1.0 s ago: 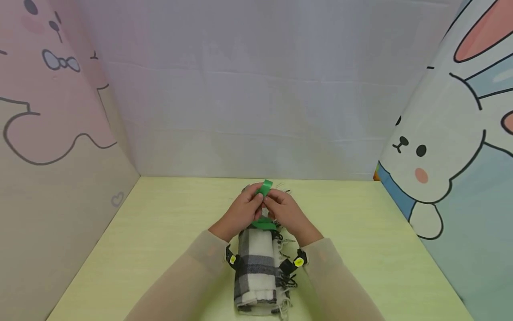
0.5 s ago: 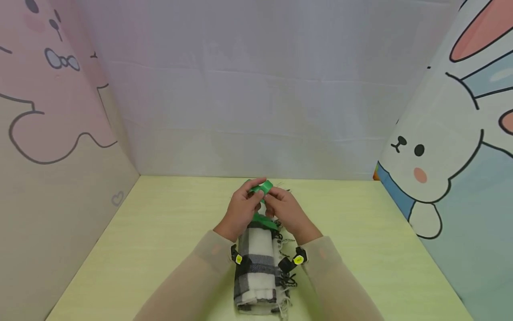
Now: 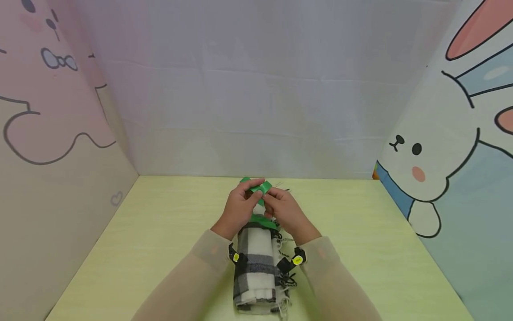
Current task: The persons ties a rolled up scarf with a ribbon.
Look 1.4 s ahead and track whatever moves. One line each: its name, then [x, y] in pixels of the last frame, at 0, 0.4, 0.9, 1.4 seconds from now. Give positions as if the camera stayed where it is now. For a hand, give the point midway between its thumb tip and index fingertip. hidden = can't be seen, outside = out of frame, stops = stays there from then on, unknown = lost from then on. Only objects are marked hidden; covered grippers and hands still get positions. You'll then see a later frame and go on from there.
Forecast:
green ribbon: [261, 210] [257, 213] [255, 215] [257, 222]
left hand: [262, 185] [262, 190] [250, 203] [248, 212]
right hand: [262, 199] [260, 202] [257, 204] [259, 213]

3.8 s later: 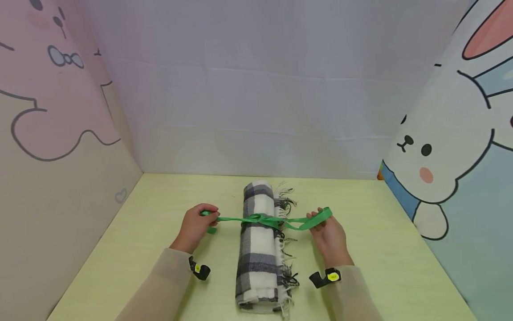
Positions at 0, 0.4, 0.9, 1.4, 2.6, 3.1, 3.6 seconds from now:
left hand: [218, 212] [202, 207] [197, 211] [181, 209] [167, 226] [167, 225] [154, 223]
right hand: [321, 208] [331, 210] [345, 212] [363, 214] [366, 219] [366, 221] [372, 222]

